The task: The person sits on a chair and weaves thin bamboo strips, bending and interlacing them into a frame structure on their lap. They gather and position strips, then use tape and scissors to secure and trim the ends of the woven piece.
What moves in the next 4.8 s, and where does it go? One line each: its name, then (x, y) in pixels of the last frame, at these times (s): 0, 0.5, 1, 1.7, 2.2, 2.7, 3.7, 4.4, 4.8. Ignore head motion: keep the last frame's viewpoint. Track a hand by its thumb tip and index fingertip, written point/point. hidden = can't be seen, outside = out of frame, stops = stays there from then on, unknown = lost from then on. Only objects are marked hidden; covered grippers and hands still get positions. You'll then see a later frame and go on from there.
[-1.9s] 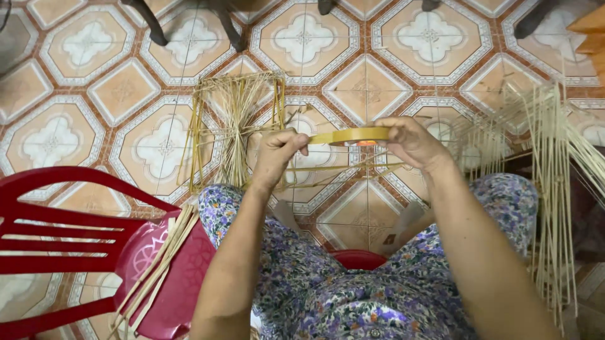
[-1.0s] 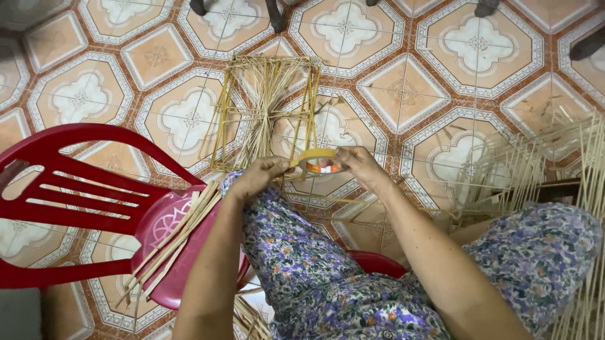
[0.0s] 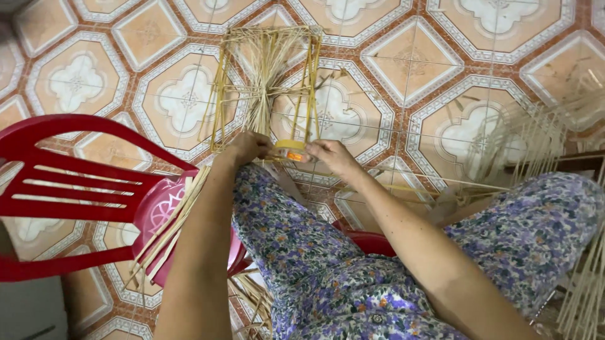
yellow tape roll: (294, 151) (425, 156) (548, 185) (525, 185) (520, 180) (517, 184) (573, 190) (346, 156) (444, 188)
thin rectangular frame with white tabs: (364, 181) (364, 181) (364, 181) (364, 181) (364, 181) (370, 181) (428, 182) (391, 192) (391, 192)
left hand: (271, 152)/(272, 151) (273, 152)/(275, 149) (270, 150)/(270, 149) (279, 150)/(284, 143) (382, 158)/(379, 155) (437, 170)/(438, 161) (449, 180)/(446, 191) (303, 155)/(307, 157) (304, 161)/(307, 162)
right hand: (309, 147)/(305, 156) (429, 147)/(425, 149) (533, 180)/(539, 183) (514, 181)/(525, 180) (511, 174)/(519, 178) (511, 176)/(516, 183) outside/(585, 201) (380, 158)/(362, 157) (469, 185)/(453, 181)

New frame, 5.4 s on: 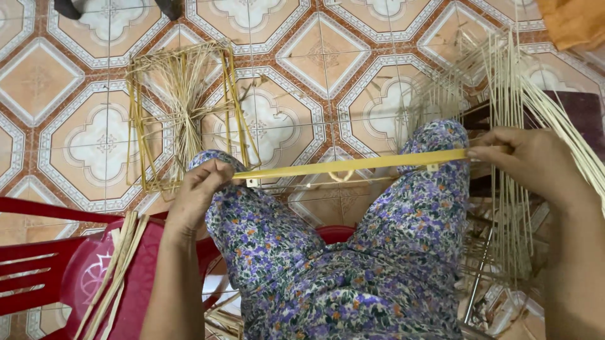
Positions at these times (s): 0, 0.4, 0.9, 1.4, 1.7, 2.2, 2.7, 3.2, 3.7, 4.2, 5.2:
yellow tape roll: (480, 154) (473, 160) (472, 157) (471, 159) (469, 159) (466, 164) (471, 156) (480, 142) (473, 138) (469, 132) (469, 108)
thin rectangular frame with white tabs: (344, 178) (340, 179) (343, 176) (349, 178) (344, 178) (341, 180) (341, 178) (334, 181) (324, 179) (322, 187) (322, 187)
dark metal scissors: hidden hidden hidden hidden hidden hidden hidden hidden hidden (562, 244) (480, 198)
left hand: (227, 171)/(232, 174) (303, 167)/(306, 160) (322, 170)/(323, 160) (335, 176)/(345, 169) (390, 169)/(402, 156) (415, 171)/(395, 177) (430, 166)/(420, 163) (453, 169)/(460, 158) (446, 165)/(457, 152) (447, 157)/(456, 144) (447, 144)/(456, 123)
right hand: (479, 155)/(484, 152) (470, 159)/(476, 157) (467, 157)/(472, 157) (462, 159)/(467, 158) (459, 160)/(462, 159) (459, 165)/(462, 162) (458, 151)/(462, 145) (537, 145)/(532, 144) (516, 190)/(532, 190) (562, 243)/(564, 227) (479, 222)/(481, 194)

